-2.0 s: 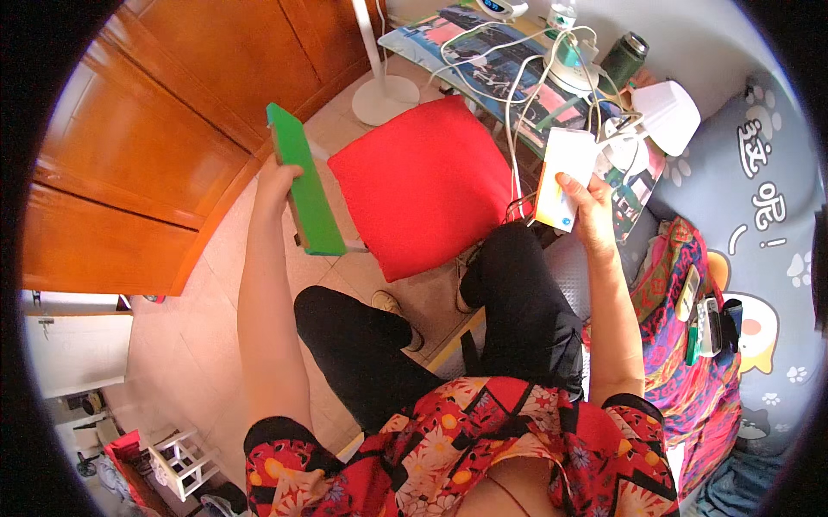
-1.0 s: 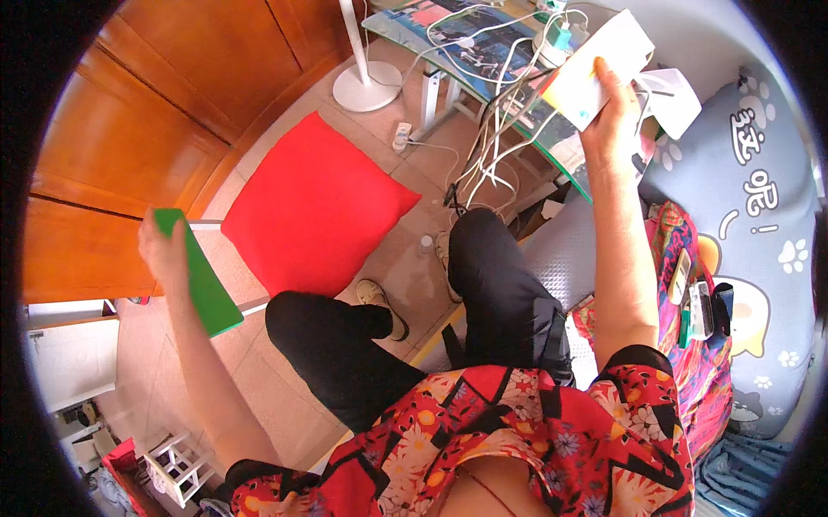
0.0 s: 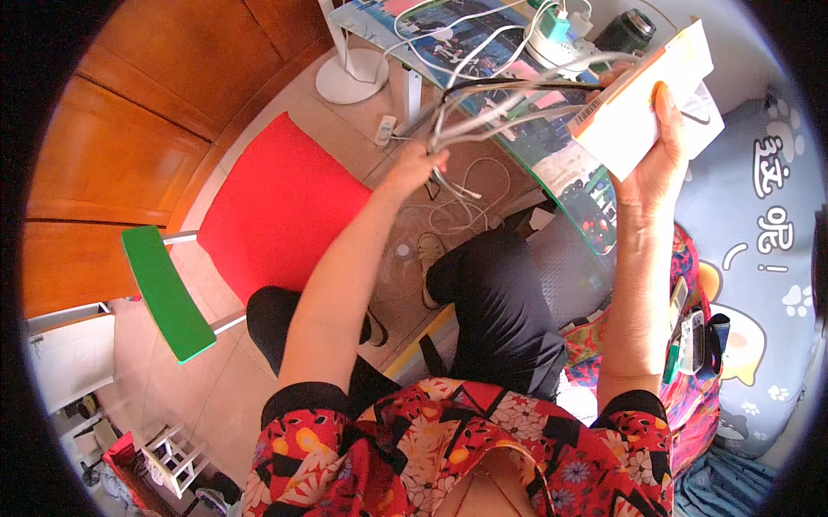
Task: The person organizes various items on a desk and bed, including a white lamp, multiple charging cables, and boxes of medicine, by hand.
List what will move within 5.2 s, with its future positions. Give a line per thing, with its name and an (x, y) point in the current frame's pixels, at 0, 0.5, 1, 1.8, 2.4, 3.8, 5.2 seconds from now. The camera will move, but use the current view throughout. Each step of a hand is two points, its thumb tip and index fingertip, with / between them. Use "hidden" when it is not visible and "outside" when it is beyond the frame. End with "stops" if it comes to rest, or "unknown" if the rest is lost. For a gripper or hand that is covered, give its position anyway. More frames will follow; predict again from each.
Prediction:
white and orange medicine box: (642, 100) (687, 143) (635, 279) (641, 246) (637, 229) (491, 207) (598, 165)
bunch of white and black charging cables: (472, 114) outside (443, 145) (506, 198) (489, 163) (491, 60) (475, 134)
thick white power cord: (467, 122) (467, 122) (467, 122) (467, 122) (457, 121) (412, 94) (492, 92)
left hand: (445, 155)/(442, 151) (373, 20)/(375, 35) (395, 114)/(395, 109) (427, 155)/(434, 139) (460, 151)/(448, 152) outside (491, 106)/(497, 114)
right hand: (666, 96)/(630, 63) (701, 130)/(653, 81) (631, 249)/(598, 171) (645, 217)/(614, 164) (630, 214)/(593, 185) (494, 204)/(502, 185) (581, 142)/(556, 126)

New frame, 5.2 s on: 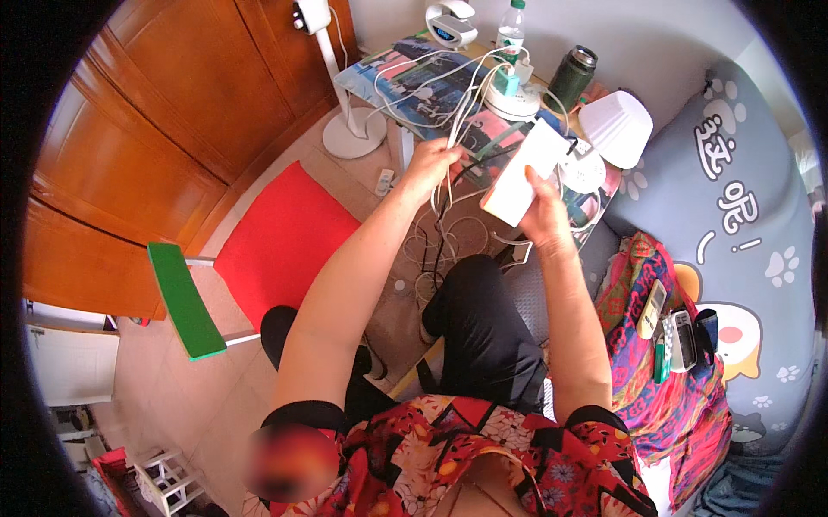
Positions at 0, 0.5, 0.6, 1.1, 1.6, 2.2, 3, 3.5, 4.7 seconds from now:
white and orange medicine box: (525, 172) (539, 242) (565, 259) (648, 344) (657, 358) stops
bunch of white and black charging cables: (449, 174) (441, 172) (445, 169) (438, 169) (441, 174) (445, 175) (477, 155) (502, 139) (546, 165)
thick white power cord: (453, 136) (447, 133) (452, 130) (444, 135) (445, 134) (446, 143) (465, 157) (393, 124) (454, 154)
left hand: (461, 149)/(466, 156) (457, 143)/(460, 146) (458, 144)/(462, 150) (447, 148)/(452, 152) (455, 137)/(461, 145) (463, 120)/(467, 129) (456, 173)/(457, 180) (401, 110)/(407, 128) (461, 160)/(464, 158)
right hand: (530, 167)/(511, 159) (543, 234)/(533, 231) (566, 250)/(561, 244) (652, 350)/(661, 332) (500, 221)/(495, 214) (449, 175)/(442, 176) (521, 107)/(505, 110) (567, 96)/(551, 100) (583, 103)/(569, 108)

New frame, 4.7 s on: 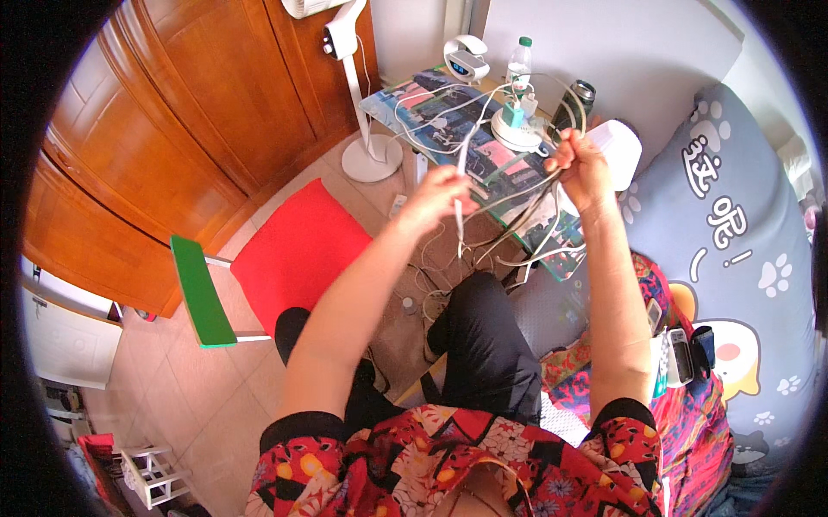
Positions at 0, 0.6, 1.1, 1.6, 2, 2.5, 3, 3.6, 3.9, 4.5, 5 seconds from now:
bunch of white and black charging cables: (543, 187) (578, 187) (564, 205) (572, 211) (563, 202) (554, 212) (541, 192) (542, 199) (551, 202) (548, 242) (609, 283)
thick white power cord: (462, 174) (387, 126) (387, 125) (364, 183) (417, 193) stops
left hand: (469, 182)/(471, 182) (392, 87)/(402, 76) (428, 77)/(444, 76) (370, 160)/(383, 149) (448, 223)/(458, 203) (516, 247)/(518, 242) (473, 100)/(467, 108) (525, 258)/(514, 221) (530, 254)/(523, 255) (565, 239)/(562, 258) (508, 197)/(504, 207)
right hand: (577, 131)/(565, 135) (600, 150)/(601, 132) (589, 178)/(589, 142) (607, 175)/(593, 145) (586, 156)/(576, 133) (581, 146)/(576, 131) (571, 159)/(570, 137) (568, 117)/(557, 115) (581, 126)/(573, 120) (548, 301)/(561, 278) (587, 284)/(577, 288)

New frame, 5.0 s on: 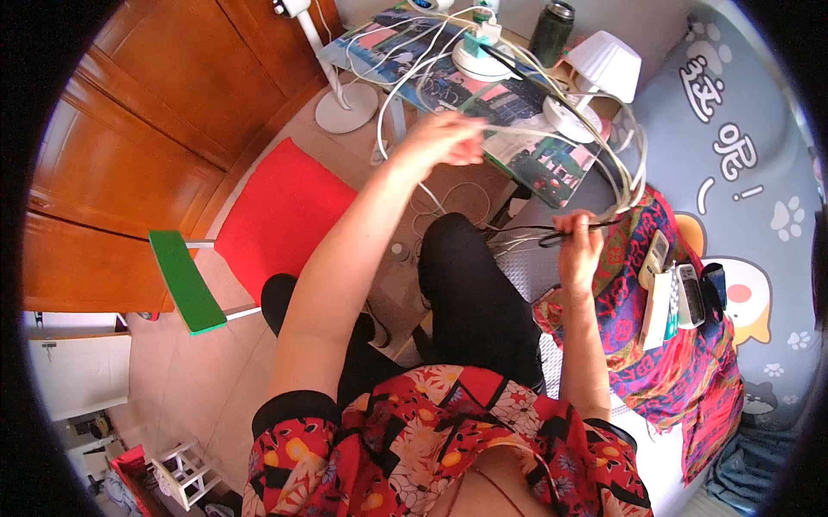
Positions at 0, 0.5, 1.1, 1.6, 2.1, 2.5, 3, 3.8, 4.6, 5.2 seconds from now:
bunch of white and black charging cables: (608, 213) (612, 231) (616, 244) (608, 243) (593, 237) (573, 212) (569, 210) (529, 170) (509, 152) (509, 152)
thick white power cord: (380, 129) (380, 129) (341, 105) (264, 46) (266, 41) (258, 49) (242, 60) (151, 97) (277, 120) (296, 96)
round white power strip with plugs: (483, 54) (483, 54) (483, 54) (483, 54) (483, 54) (483, 54) (483, 54) (483, 54) (480, 54) (441, 33)
left hand: (483, 124)/(481, 135) (418, 184)/(398, 178) (347, 128)/(355, 132) (251, 38)/(245, 35) (283, 33)/(275, 34) (271, 32)/(266, 32) (268, 47)/(262, 46) (279, 91)/(272, 90) (322, 150)/(318, 148) (328, 135)/(324, 135)
right hand: (584, 215)/(574, 220) (610, 226)/(595, 221) (620, 234)/(603, 233) (607, 236)/(596, 236) (584, 247)/(578, 264) (492, 209)/(488, 205) (478, 230)/(472, 225) (491, 169)/(487, 157) (479, 81)/(514, 49) (457, 45)/(471, 23)

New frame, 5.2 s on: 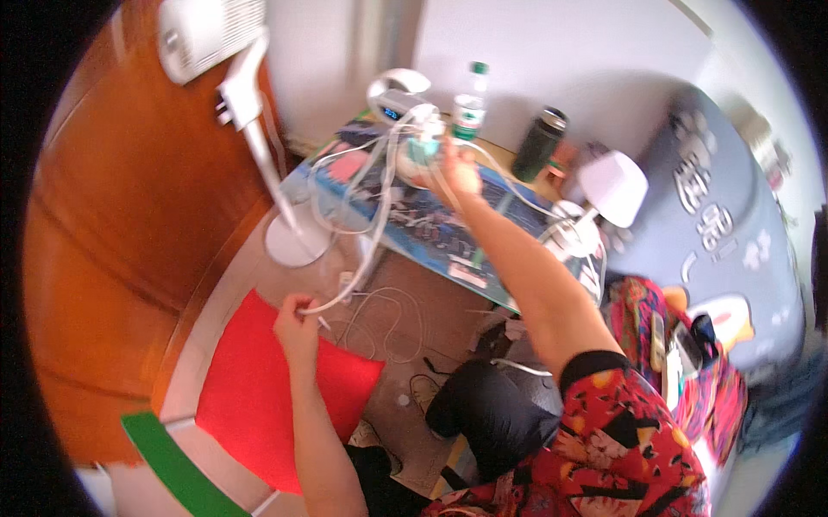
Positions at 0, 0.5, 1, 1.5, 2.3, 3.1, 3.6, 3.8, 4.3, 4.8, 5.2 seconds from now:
thick white power cord: (317, 309) (327, 300) (339, 298) (344, 294) (352, 290) (347, 294) (341, 286) (346, 277) (348, 277) (345, 278) (355, 283)
round white power strip with plugs: (422, 155) (439, 146) (448, 147) (448, 147) (448, 147) (458, 140) stops
clear water bottle with green cap: (470, 105) (470, 105) (470, 105) (476, 100) (531, 179) stops
left hand: (313, 301)/(308, 300) (329, 306)/(323, 301) (337, 307)/(331, 301) (342, 301)/(336, 296) (346, 301)/(341, 298) (349, 300)/(343, 293) (342, 293)/(341, 296) (343, 285)/(340, 282) (344, 287)/(343, 288) (346, 288)/(345, 292) (353, 291)/(350, 292)
right hand: (435, 166)/(448, 138) (444, 164)/(465, 136) (482, 114)/(482, 106) (471, 72)/(488, 73) (554, 141)/(559, 120) (454, 162)/(445, 151) (476, 157)/(464, 148) (500, 125)/(498, 116) (382, 226)/(368, 216) (399, 106)/(389, 86) (389, 89)/(406, 71)

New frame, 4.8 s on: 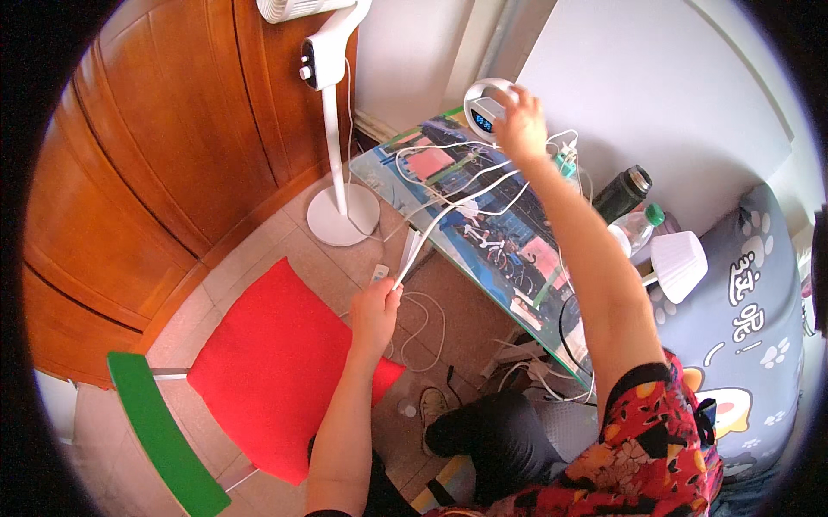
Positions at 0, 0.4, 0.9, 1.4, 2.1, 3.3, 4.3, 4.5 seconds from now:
thick white power cord: (401, 278) (411, 288) (418, 277) (397, 232) (367, 138) (467, 115) (444, 116) (444, 116)
white ring-shaped clock lamp: (492, 110) (492, 113) (488, 69) (566, 166) (564, 247) (557, 260) (507, 120) (507, 129)
left hand: (401, 289)/(398, 293) (408, 295)/(403, 294) (413, 289)/(413, 283) (396, 230)/(378, 210) (364, 139)/(366, 136) (509, 156)/(499, 133) (359, 284)/(360, 276) (375, 285)/(376, 277)
right hand: (504, 123)/(500, 101) (493, 102)/(512, 89) (505, 48)/(515, 56) (612, 135)/(596, 131) (583, 251)/(588, 211) (570, 273)/(580, 233) (510, 103)/(529, 100) (509, 113)/(528, 109)

